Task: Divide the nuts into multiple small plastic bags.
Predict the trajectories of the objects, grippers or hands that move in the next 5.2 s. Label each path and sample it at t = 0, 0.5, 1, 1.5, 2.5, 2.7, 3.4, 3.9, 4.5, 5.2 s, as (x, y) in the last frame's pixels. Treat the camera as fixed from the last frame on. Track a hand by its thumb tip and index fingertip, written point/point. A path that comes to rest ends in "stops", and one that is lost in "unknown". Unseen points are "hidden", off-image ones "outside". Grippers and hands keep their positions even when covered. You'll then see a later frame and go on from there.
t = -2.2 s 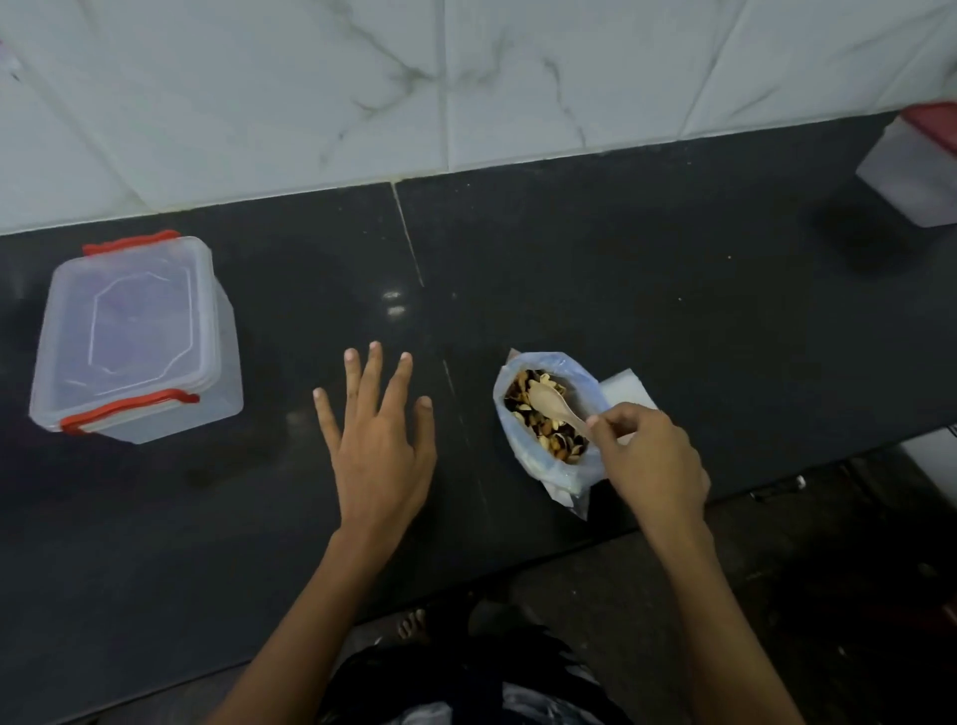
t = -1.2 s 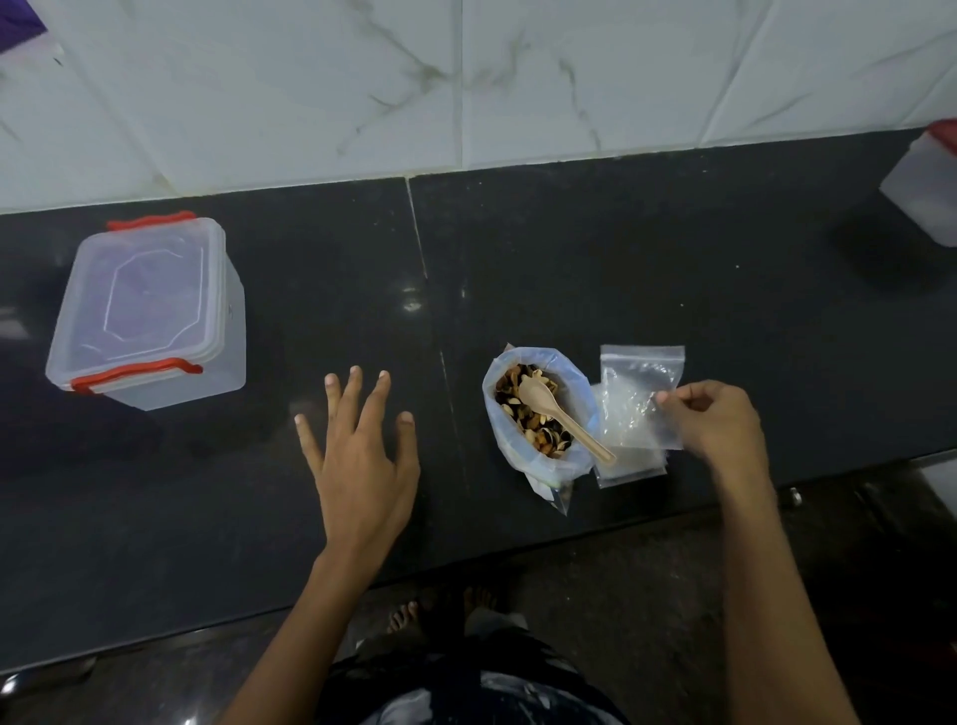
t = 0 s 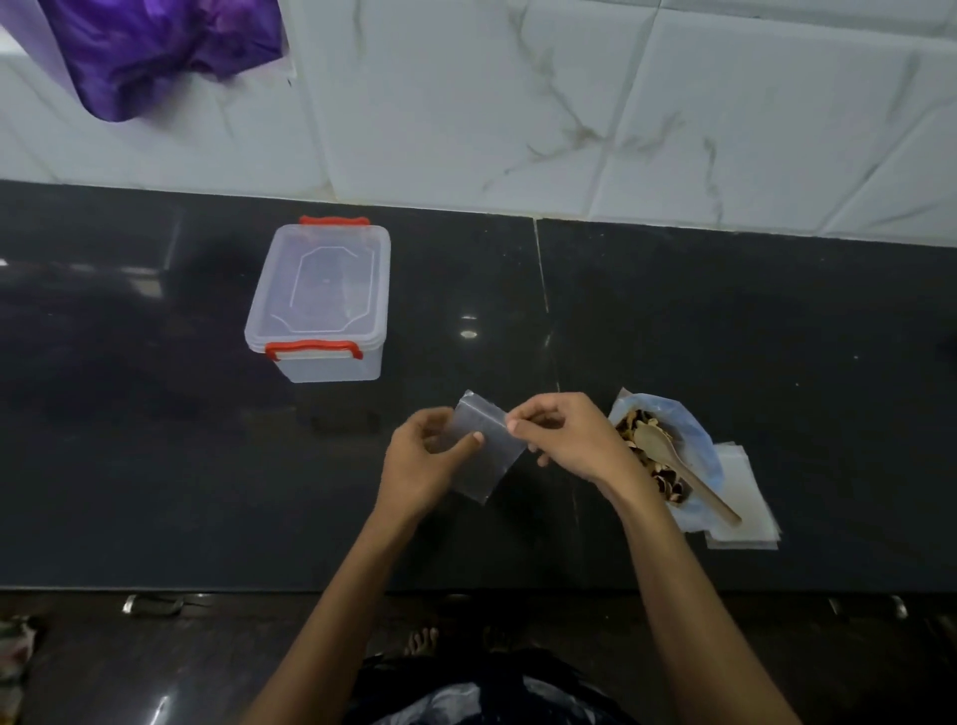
wooden spoon: (683, 471) (683, 471) (683, 471) (683, 471) (683, 471) (683, 471) (683, 471) (675, 459) (703, 465) (687, 454)
small clear zip bag: (481, 445) (469, 437) (489, 439) (497, 421) (513, 446) (522, 439) (522, 442) (558, 441) (600, 441) (595, 431)
left hand: (478, 437)/(463, 413) (474, 419)/(483, 424) (489, 411)/(485, 424) (463, 394)/(466, 398) (482, 419)/(514, 434) (481, 439)/(473, 381) (547, 478)/(528, 398) (597, 485)/(558, 392) (629, 473)/(597, 394) (623, 459)/(588, 387)
right hand: (506, 422)/(499, 418) (469, 431)/(475, 443) (518, 417)/(506, 420) (532, 420)/(515, 414) (542, 456)/(521, 445) (542, 446)/(539, 440) (671, 432)/(669, 431) (693, 457)/(696, 457) (709, 448)/(709, 448) (697, 441)/(675, 441)

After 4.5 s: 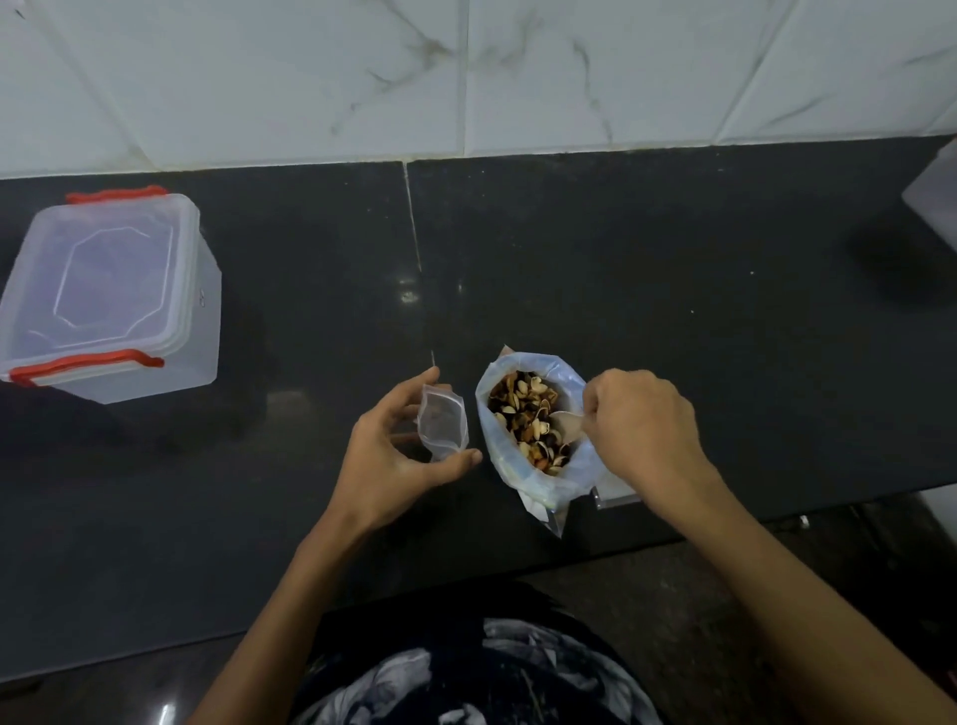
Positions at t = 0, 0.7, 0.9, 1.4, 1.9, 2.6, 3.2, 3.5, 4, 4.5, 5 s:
wooden spoon: (582, 423) (572, 410) (582, 403) (592, 380) (518, 365) (585, 409) (560, 426) (575, 419) (564, 374) (609, 385) (549, 425)
small clear zip bag: (443, 425) (439, 413) (435, 410) (457, 402) (462, 403) (457, 406) (472, 418) (468, 415) (470, 408) (465, 411) (471, 428)
left hand: (479, 456)/(447, 366) (474, 440)/(439, 359) (471, 431)/(434, 348) (497, 430)/(459, 344) (501, 422)/(459, 351) (496, 426)/(464, 360) (499, 442)/(480, 387) (506, 445)/(476, 382) (510, 432)/(480, 348) (507, 437)/(471, 350) (503, 455)/(481, 379)
right hand: (587, 403)/(588, 403) (580, 395)/(560, 398) (585, 385)/(570, 400) (596, 359)/(583, 374) (523, 334)/(504, 331) (594, 396)/(589, 399) (551, 416)/(551, 419) (569, 416)/(572, 419) (559, 372)/(555, 369) (606, 383)/(602, 373) (553, 408)/(545, 413)

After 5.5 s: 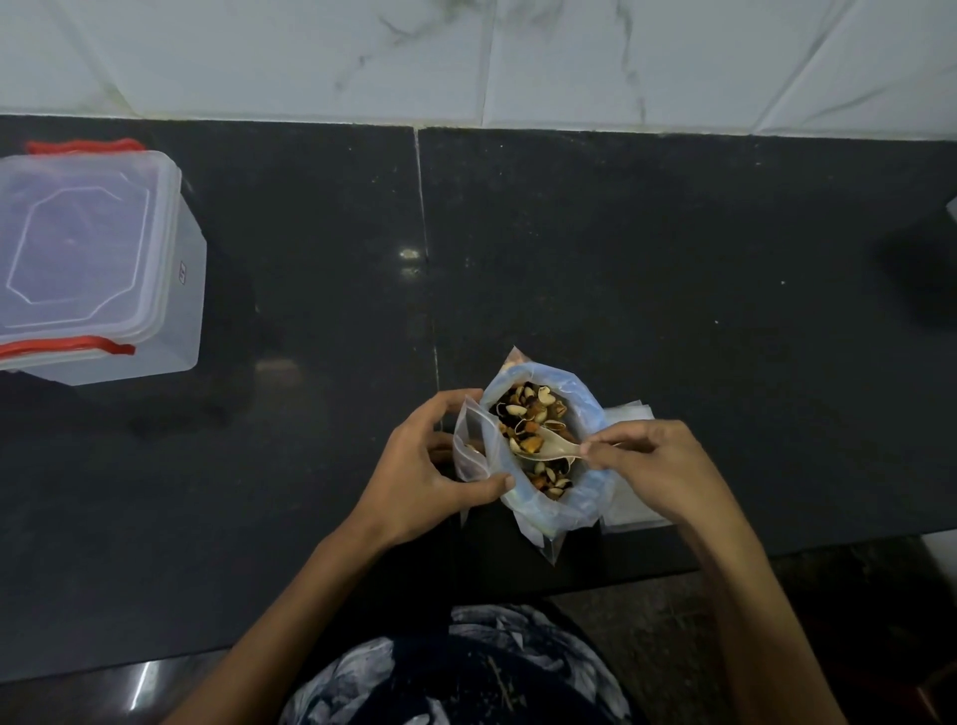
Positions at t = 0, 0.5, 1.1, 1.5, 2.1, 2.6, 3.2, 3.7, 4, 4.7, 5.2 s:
wooden spoon: (579, 450) (619, 426) (550, 398) (625, 392) (576, 446) stops
small clear zip bag: (476, 447) (474, 436) (474, 431) (458, 415) (459, 409) (434, 455) (354, 416) (295, 446) (294, 468) (318, 428) (306, 389)
left hand: (509, 478)/(494, 397) (516, 464)/(489, 376) (515, 462)/(486, 385) (513, 443)/(458, 342) (487, 427)/(429, 330) (438, 402)/(440, 346) (352, 404)/(359, 378) (288, 409)/(299, 404) (267, 408)/(300, 415) (253, 366)/(316, 410) (248, 340)/(290, 361)
right hand: (577, 448)/(573, 446) (621, 419)/(619, 418) (555, 404)/(549, 391) (643, 383)/(625, 376) (520, 412)/(516, 370) (428, 418)/(449, 417) (388, 379)/(381, 352) (319, 387)/(309, 365) (307, 397)/(288, 421) (332, 366)/(316, 381) (326, 386)/(322, 345)

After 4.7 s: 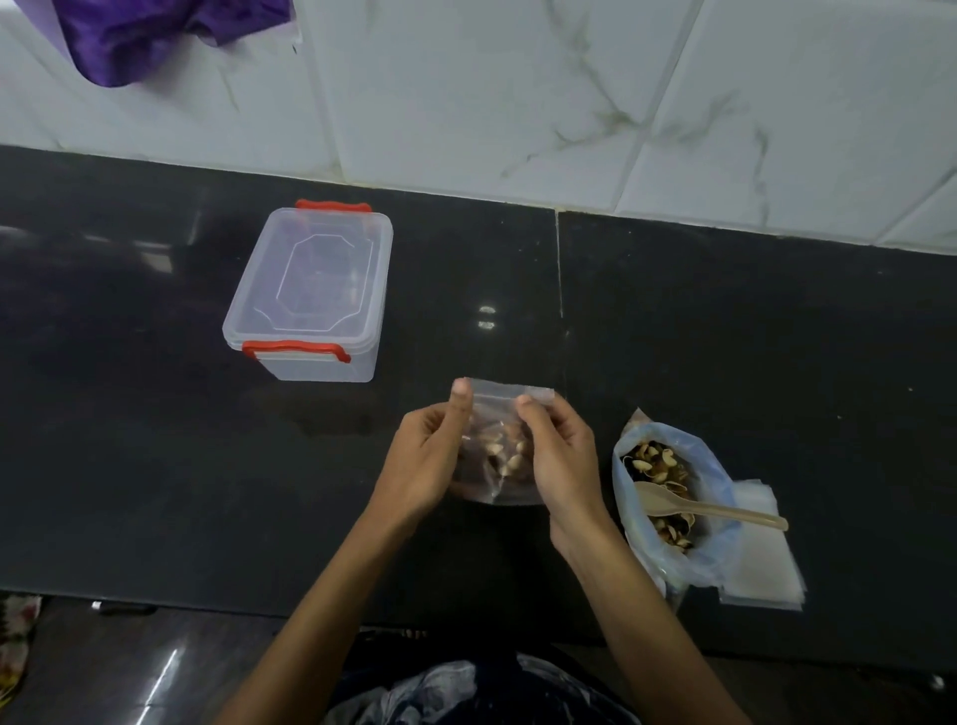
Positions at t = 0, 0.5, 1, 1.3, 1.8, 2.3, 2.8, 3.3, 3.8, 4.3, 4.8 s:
small clear zip bag: (499, 444) (477, 412) (468, 326) (455, 291) stops
small clear zip bag: hidden hidden hidden hidden hidden hidden hidden (778, 550) (755, 541) (783, 552) (868, 503)
left hand: (466, 385)/(497, 429) (443, 365)/(465, 387) (434, 295)/(450, 306) (424, 277)/(425, 276) (424, 271)/(425, 276) (435, 273)/(409, 265) (528, 351)/(501, 320) (612, 409)/(589, 374) (599, 435)/(572, 401) (566, 437)/(538, 403) (497, 409)/(478, 385)
right hand: (516, 396)/(504, 406) (495, 412)/(493, 378) (493, 321)/(491, 288) (478, 285)/(478, 262) (476, 278)/(479, 261) (491, 286)/(490, 268) (613, 356)/(610, 337) (797, 498)/(807, 472) (753, 528)/(782, 532) (789, 535)/(797, 520) (861, 481)/(873, 460)

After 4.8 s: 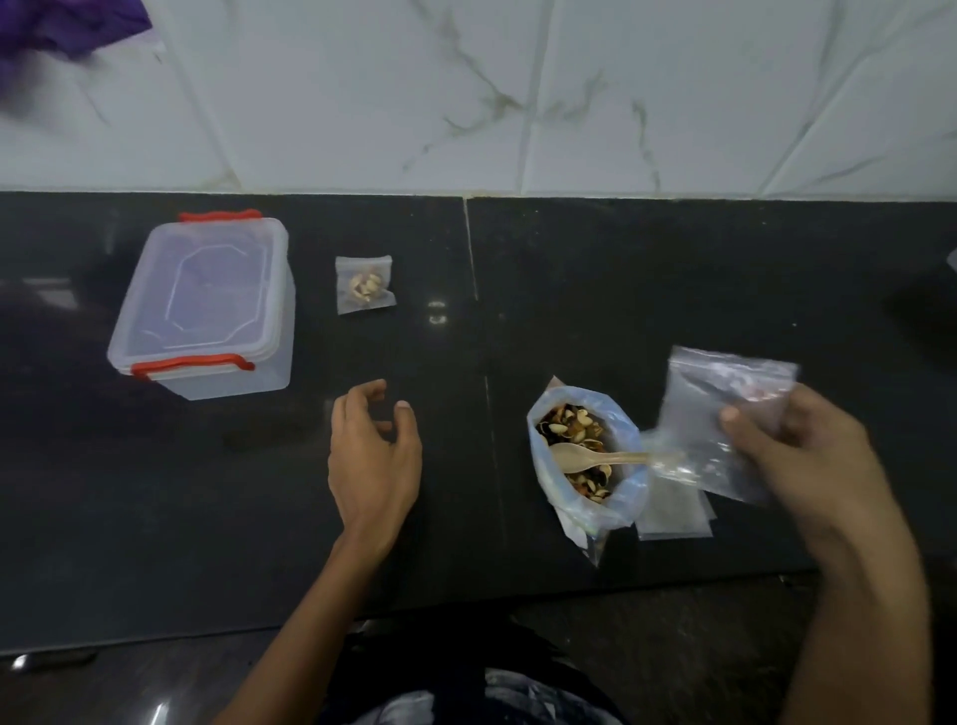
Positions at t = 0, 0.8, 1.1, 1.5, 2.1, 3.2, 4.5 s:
small clear zip bag: (722, 425) (380, 451) (388, 425) (404, 431) (420, 397) (429, 392) (442, 402)
left hand: (401, 395)/(382, 374) (358, 415)/(360, 386) (398, 403)/(393, 406) (410, 397)/(421, 403) (445, 416)/(414, 398) (447, 395)/(459, 394) (423, 395)/(386, 320)
right hand: (720, 407)/(726, 387) (417, 407)/(406, 408) (414, 404)/(423, 375) (425, 411)/(421, 369) (437, 392)/(428, 402) (451, 419)/(459, 401) (474, 411)/(455, 403)

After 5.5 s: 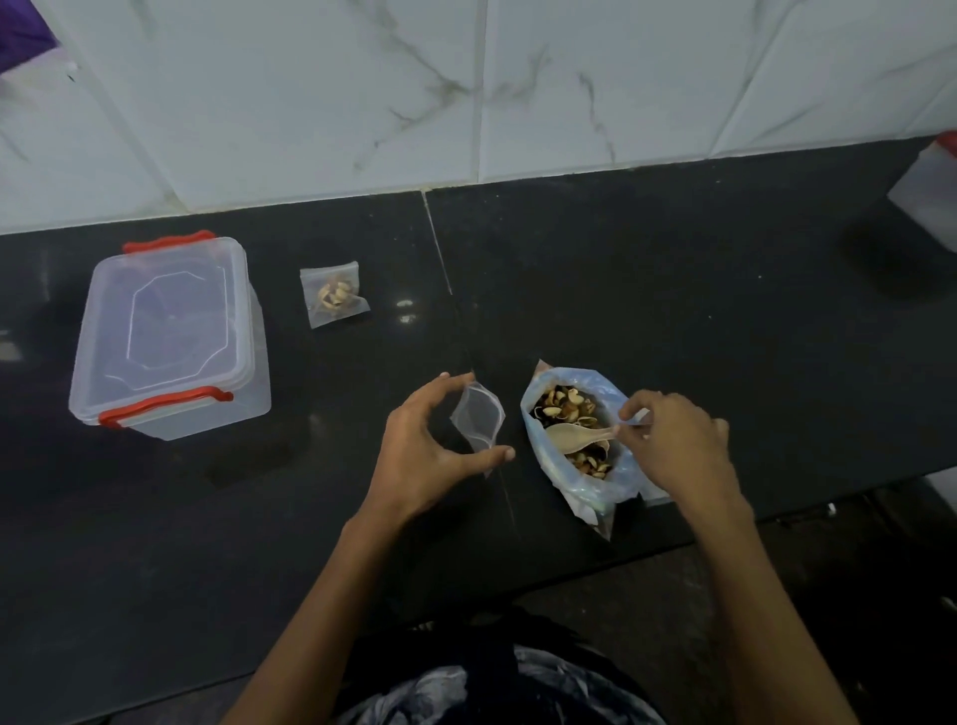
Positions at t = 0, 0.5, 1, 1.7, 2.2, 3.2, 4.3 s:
wooden spoon: (609, 433) (619, 406) (611, 421) (617, 431) (640, 398) (634, 427) (624, 445)
small clear zip bag: (477, 420) (494, 424) (514, 434) (514, 423) (517, 409) (525, 428) (521, 441)
left hand: (510, 454)/(479, 377) (525, 457)/(494, 382) (540, 461)/(517, 396) (547, 448)/(518, 382) (570, 433)/(522, 357) (560, 444)/(524, 379) (563, 461)/(524, 399)
right hand: (617, 422)/(618, 414) (623, 404)/(623, 391) (616, 415)/(614, 410) (623, 423)/(619, 430) (655, 395)/(646, 404) (635, 417)/(627, 411) (620, 429)/(614, 435)

